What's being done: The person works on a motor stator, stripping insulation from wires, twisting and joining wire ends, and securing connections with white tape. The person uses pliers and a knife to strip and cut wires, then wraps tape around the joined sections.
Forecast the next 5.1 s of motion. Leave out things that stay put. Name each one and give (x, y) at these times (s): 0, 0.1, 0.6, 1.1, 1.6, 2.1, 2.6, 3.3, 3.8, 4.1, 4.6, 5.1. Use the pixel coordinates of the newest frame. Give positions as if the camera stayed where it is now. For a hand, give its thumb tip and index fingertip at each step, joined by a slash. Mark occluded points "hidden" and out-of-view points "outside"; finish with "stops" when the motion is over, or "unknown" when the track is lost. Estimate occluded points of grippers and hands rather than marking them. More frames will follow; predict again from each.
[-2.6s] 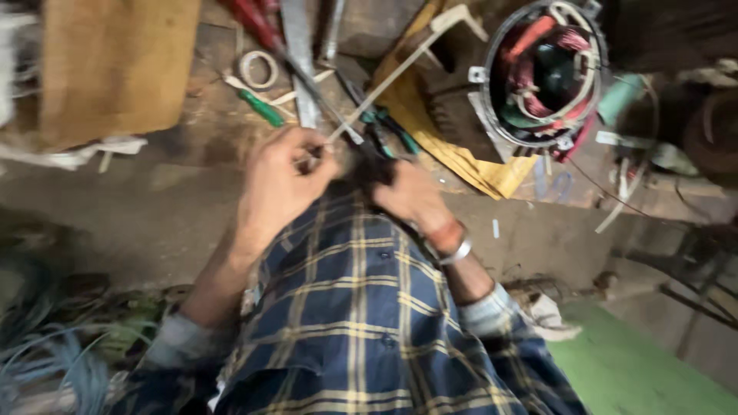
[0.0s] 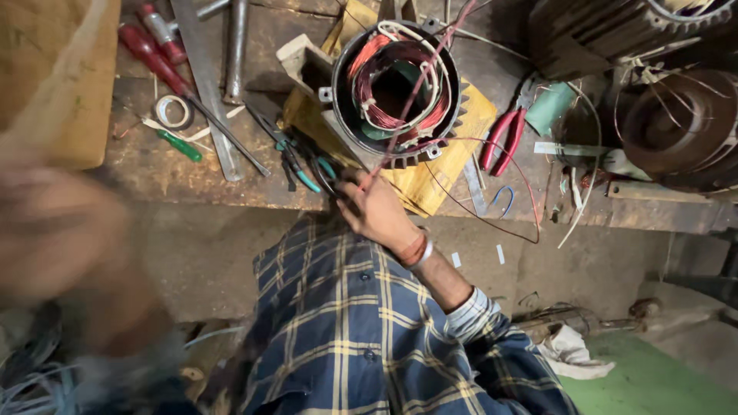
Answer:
long white insulation sleeve: hidden hidden hidden (487, 184) (493, 207) (484, 73) stops
short white insulation sleeve: (55, 81) (96, 63) (267, 211) (412, 235) (439, 209) (473, 247) (541, 207) (637, 160) outside outside hidden hidden
thin copper lead wire: (535, 213) (535, 213) (535, 213) (535, 213) (535, 213) (535, 213) (456, 210) (646, 139) hidden hidden outside outside
left hand: (20, 182)/(25, 179) (131, 157)/(132, 155) (246, 256)/(236, 247) (351, 256)/(356, 263) (385, 253)/(392, 253) (391, 268)/(394, 251) (416, 209)/(430, 189) (616, 132)/(632, 112) unknown
right hand: (340, 204)/(337, 184) (343, 214)/(341, 197) (484, 184)/(492, 180) (508, 242)/(498, 234) (403, 249)/(403, 248) (437, 292)/(442, 269) (500, 214)/(481, 203) (563, 175)/(564, 157) outside outside unknown

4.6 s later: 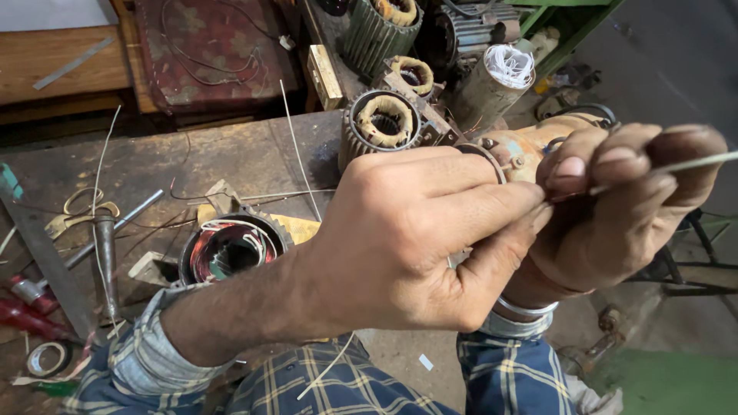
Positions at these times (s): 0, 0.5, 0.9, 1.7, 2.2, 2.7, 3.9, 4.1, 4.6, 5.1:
short white insulation sleeve: (686, 166) (671, 181) (619, 160) (549, 251) (520, 288) (493, 317) (369, 313) (386, 305) (401, 329) (377, 347)
thin copper lead wire: (553, 201) (554, 195) (494, 226) (437, 268) (461, 316) (427, 337) (357, 324) (356, 324) (327, 320) (329, 321)
left hand: (535, 220)/(527, 205) (525, 228)/(534, 193) (473, 266)/(471, 242) (418, 284)/(416, 271) (407, 333)/(408, 319) (383, 351)/(387, 335) (332, 329)/(332, 308) (334, 334)/(332, 317) (296, 318)/(294, 312) (325, 332)/(328, 316)
right hand: (654, 189)/(674, 149) (622, 197)/(640, 168) (555, 196)/(564, 178) (442, 265)/(441, 263) (469, 307)/(470, 295) (419, 335)/(426, 329) (347, 323)/(346, 320) (365, 320)/(367, 298) (574, 362)/(552, 345) (555, 387)/(542, 371)

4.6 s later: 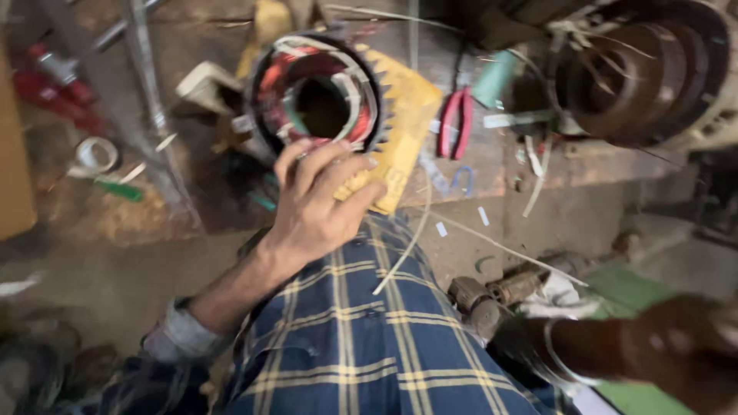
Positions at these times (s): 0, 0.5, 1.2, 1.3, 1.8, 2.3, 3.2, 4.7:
long white insulation sleeve: (417, 133) (417, 133) (417, 133) (417, 133) (417, 133) (471, 179) (450, 212) (379, 202)
short white insulation sleeve: (507, 249) (471, 258) (435, 245) (435, 245) (435, 245) (435, 245) (398, 261) (411, 188)
thin copper lead wire: (398, 194) (393, 195) (377, 193) (377, 195) (410, 193) hidden hidden hidden
left hand: (376, 193)/(377, 187) (408, 219)/(420, 205) (356, 190)/(368, 173) (360, 190)/(370, 175) (376, 191)/(393, 173) (378, 202)/(384, 183) (383, 251)/(372, 241) (389, 171)/(412, 167)
right hand: outside/(708, 334) (679, 371)/(668, 349) (662, 364)/(670, 353) (658, 357)/(668, 348) (439, 221)/(428, 208) (490, 178)/(481, 165) (432, 257)/(423, 243) (458, 192)/(470, 198)

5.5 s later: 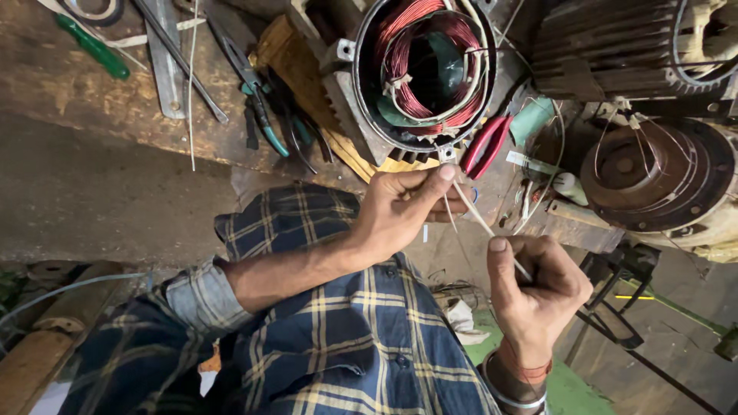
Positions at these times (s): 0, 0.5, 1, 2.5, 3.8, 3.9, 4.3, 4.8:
long white insulation sleeve: (484, 225) (479, 223) (473, 220) (463, 275) (446, 245) (429, 264) (452, 234) (485, 192)
short white insulation sleeve: (450, 213) (446, 223) (449, 225) (447, 237) hidden hidden hidden (471, 244)
left hand: (444, 178)/(463, 181) (437, 171)/(457, 161) (440, 172)/(460, 161) (414, 163)/(430, 158) (434, 278)/(452, 267) (433, 270)/(452, 262) (421, 251)/(418, 238) (466, 178)/(455, 165)
right hand: (499, 241)/(506, 254) (495, 242)/(496, 251) (488, 237)/(492, 254) (474, 333)/(460, 328) (498, 281)/(486, 277) (450, 278)/(444, 275) (467, 250)/(470, 249) (439, 191)/(454, 176)

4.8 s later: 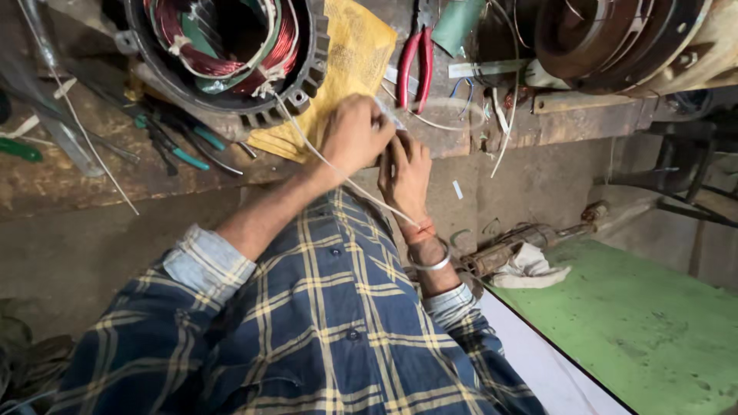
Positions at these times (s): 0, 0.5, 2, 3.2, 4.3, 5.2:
long white insulation sleeve: (421, 119) (426, 129) (470, 171) stops
short white insulation sleeve: hidden hidden (373, 119) hidden outside (653, 407)
thin copper lead wire: hidden hidden hidden hidden (596, 358) (575, 334)
flat steel knife blade: (392, 120) (388, 124) (386, 142) (401, 125) stops
left hand: (399, 113)/(384, 106) (386, 127)/(379, 115) (381, 119)/(377, 109) (480, 373)/(538, 328) (582, 353)/(598, 329) (560, 322)/(569, 301)
right hand: (377, 139)/(383, 116) (388, 134)/(402, 130) (380, 161)/(391, 131) (414, 277)/(404, 231) (599, 382)/(621, 372) (594, 380)/(612, 370)

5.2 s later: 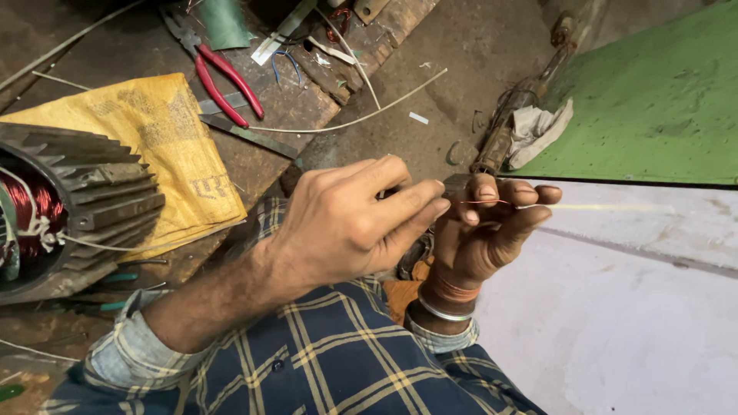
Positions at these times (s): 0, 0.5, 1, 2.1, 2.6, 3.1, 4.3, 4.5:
short white insulation sleeve: (600, 207) (557, 182) (497, 157) (388, 170) (360, 181) (311, 195) (358, 210) (324, 238)
thin copper lead wire: (479, 202) (384, 188) (334, 196) (273, 228) (248, 226) (202, 223) (213, 220) (223, 217)
left hand: (438, 211)/(433, 186) (366, 207)/(362, 185) (303, 236)/(304, 211) (252, 255)/(239, 234) (223, 248)/(219, 223) (179, 237)/(178, 213) (242, 296)/(245, 266) (225, 270)/(260, 238)
right hand: (544, 221)/(542, 203) (455, 197)/(454, 174) (397, 182)/(400, 166) (299, 220)/(302, 212) (269, 231)/(264, 219) (218, 228)/(215, 213) (601, 218)/(544, 194) (593, 215)/(528, 239)

